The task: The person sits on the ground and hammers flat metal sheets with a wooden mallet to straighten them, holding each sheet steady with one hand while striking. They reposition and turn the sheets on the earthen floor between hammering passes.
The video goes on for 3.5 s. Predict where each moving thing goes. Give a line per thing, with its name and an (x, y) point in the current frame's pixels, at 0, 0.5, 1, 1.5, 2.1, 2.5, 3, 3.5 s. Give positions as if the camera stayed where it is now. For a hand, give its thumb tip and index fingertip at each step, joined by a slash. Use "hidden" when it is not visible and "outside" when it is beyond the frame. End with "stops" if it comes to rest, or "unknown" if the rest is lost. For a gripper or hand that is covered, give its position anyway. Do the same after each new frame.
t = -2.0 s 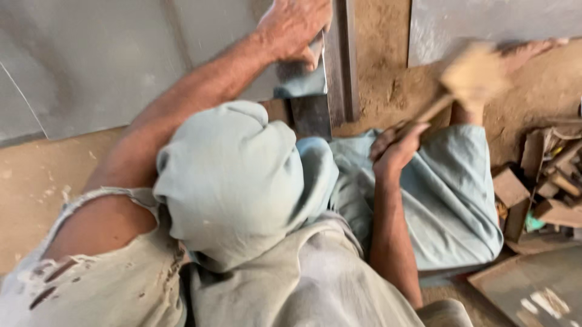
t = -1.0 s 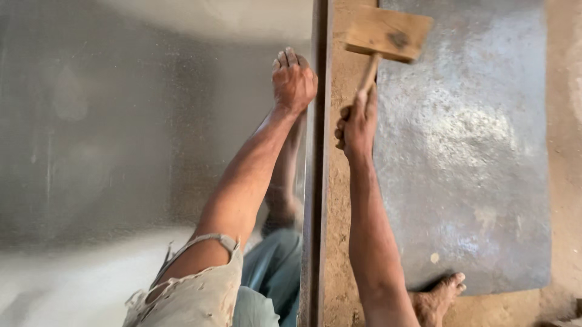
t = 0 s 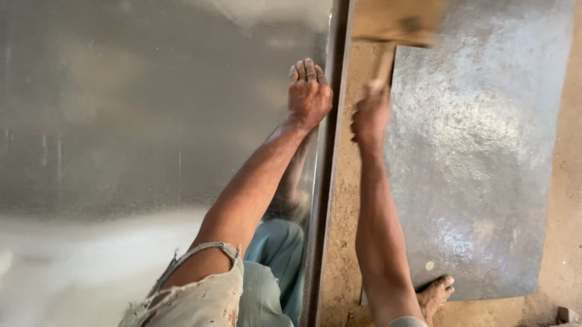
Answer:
wooden mallet with dark knot: (395, 27) (501, 122) (420, 54) (496, 127) (530, 230) (450, 169) (440, 113) (420, 78)
large shiny metal sheet: (155, 150) (164, 160) (163, 167) (154, 182) (156, 202) (173, 208) (176, 192) (164, 185)
left hand: (322, 83)/(314, 64) (324, 85)/(316, 69) (335, 83)/(317, 57) (318, 170)/(304, 140) (325, 163)/(305, 130) (322, 159)/(308, 123) (323, 158)/(310, 122) (324, 154)/(309, 118)
right hand: (385, 81)/(376, 84) (434, 135)/(407, 125) (403, 101)/(386, 118) (400, 142)/(381, 140) (463, 223)/(433, 207) (374, 154)/(358, 171) (410, 136)/(386, 141) (391, 127)/(379, 142)

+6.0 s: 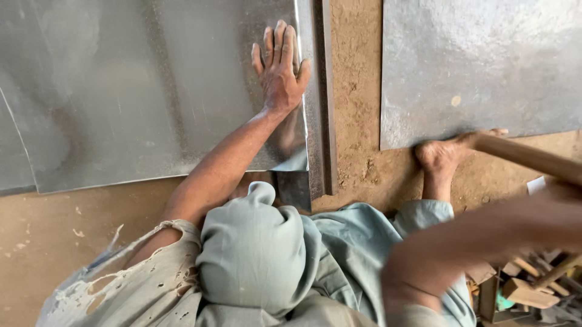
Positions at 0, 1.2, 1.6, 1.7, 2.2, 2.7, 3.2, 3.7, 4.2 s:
wooden mallet with dark knot: (532, 159) outside (535, 6) (385, 35) outside outside (487, 40) (462, 63) (447, 68)
large shiny metal sheet: (155, 91) (131, 50) (156, 68) (141, 56) (151, 75) (150, 84) (153, 101) (163, 118) (169, 132)
left hand: (306, 61)/(286, 27) (299, 24)/outside (299, 23)/outside (300, 22)/outside (303, 34)/outside (310, 46)/(283, 1) (311, 71)/(284, 27) (313, 102)/(287, 62) (314, 126)/(289, 88)
right hand: (581, 208)/(554, 184) outside (448, 22)/(424, 30) (356, 45)/(350, 59) (413, 19)/(387, 25) (406, 17)/(381, 39) (387, 63)/(370, 79) (369, 91)/(360, 107) (364, 108)/(354, 123)

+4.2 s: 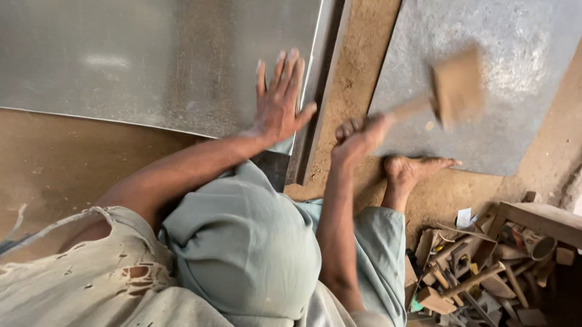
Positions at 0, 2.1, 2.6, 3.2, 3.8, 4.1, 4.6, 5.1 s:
wooden mallet with dark knot: (447, 91) (401, 179) (353, 171) (405, 107) outside outside outside outside
large shiny metal sheet: (159, 64) (145, 92) outside stops
left hand: (309, 109)/(297, 61) (276, 137)/(280, 95) (251, 152)/(257, 101) (182, 158)/(199, 135) (315, 52)/(336, 36) (307, 68)/(325, 52) (296, 87)/(317, 82) outside
right hand: (362, 106)/(347, 118) (331, 179)/(318, 186) (323, 226)/(308, 235) (372, 212)/(335, 213) outside outside outside outside

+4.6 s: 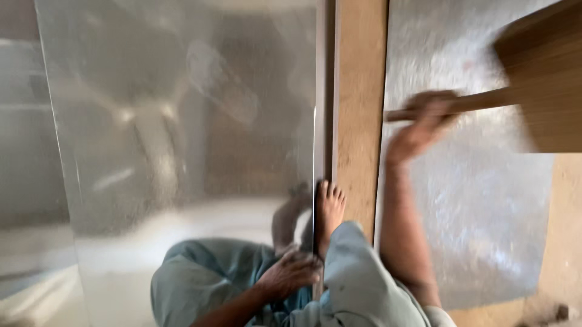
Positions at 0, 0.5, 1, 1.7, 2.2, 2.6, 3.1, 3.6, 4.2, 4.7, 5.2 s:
wooden mallet with dark knot: (537, 86) (335, 57) (326, 75) outside outside outside outside outside outside outside (346, 64)
large shiny metal sheet: (186, 145) (186, 145) (186, 145) (189, 85) (190, 93) (188, 81) (191, 73) (187, 75) (190, 126) (189, 140) (190, 155)
left hand: (302, 286)/(317, 279) (307, 49)/(286, 35) outside outside outside outside (306, 1)/outside outside (315, 76)/(300, 47) (317, 69)/(295, 37) (295, 64)/(286, 43)
right hand: (438, 100)/(436, 95) (308, 110)/(316, 113) (303, 122)/(311, 119) outside outside outside outside outside outside/(372, 2) (370, 48)/(363, 54) (365, 107)/(353, 114)

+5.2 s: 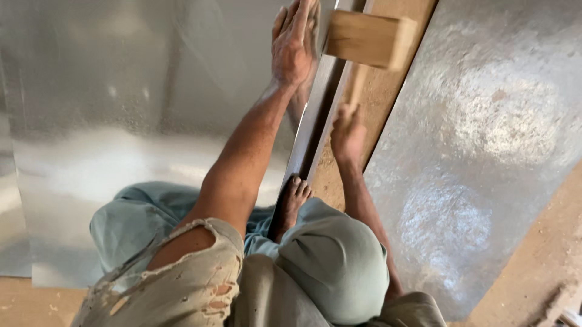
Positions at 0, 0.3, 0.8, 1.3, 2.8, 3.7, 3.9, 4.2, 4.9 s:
wooden mallet with dark knot: (366, 49) (374, 79) outside outside outside (493, 9) (543, 162) (460, 106) (412, 63)
large shiny metal sheet: (155, 104) (161, 114) (164, 62) (168, 12) (167, 56) (163, 94) (169, 101) (165, 114) (164, 130)
left hand: (306, 30)/outside (296, 52)/(294, 23) (338, 2)/outside outside outside outside (327, 83)/(317, 22) (315, 92)/(316, 24) (311, 120)/(305, 59)
right hand: (369, 107)/(354, 110) (356, 137)/(347, 140) (475, 101)/(443, 103) outside (401, 53)/(382, 69) (427, 78)/(403, 92) (456, 129)/(426, 128) (404, 107)/(384, 114) (376, 116)/(360, 126)

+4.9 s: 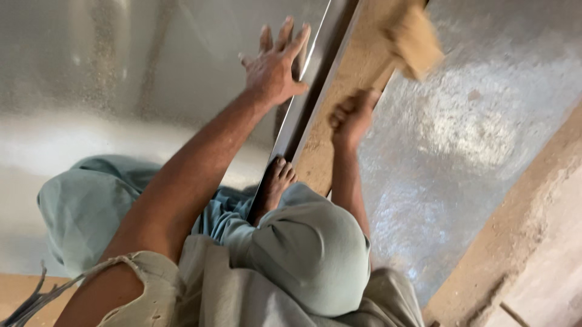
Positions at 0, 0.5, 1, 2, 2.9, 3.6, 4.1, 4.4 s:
wooden mallet with dark knot: (409, 47) (359, 71) (382, 107) (363, 172) outside (293, 320) (308, 305) (307, 302)
large shiny metal sheet: (141, 91) (142, 108) (138, 104) outside stops
left hand: (303, 97)/(304, 30) (298, 110)/(299, 47) (291, 129)/(292, 71) (291, 152)/(287, 114) outside (306, 314)/(304, 312) (322, 292)/(327, 295) (317, 286)/(318, 291)
right hand: (369, 98)/(352, 108) (359, 124)/(342, 136) (354, 142)/(337, 149) (329, 221)/(324, 224) outside outside outside outside

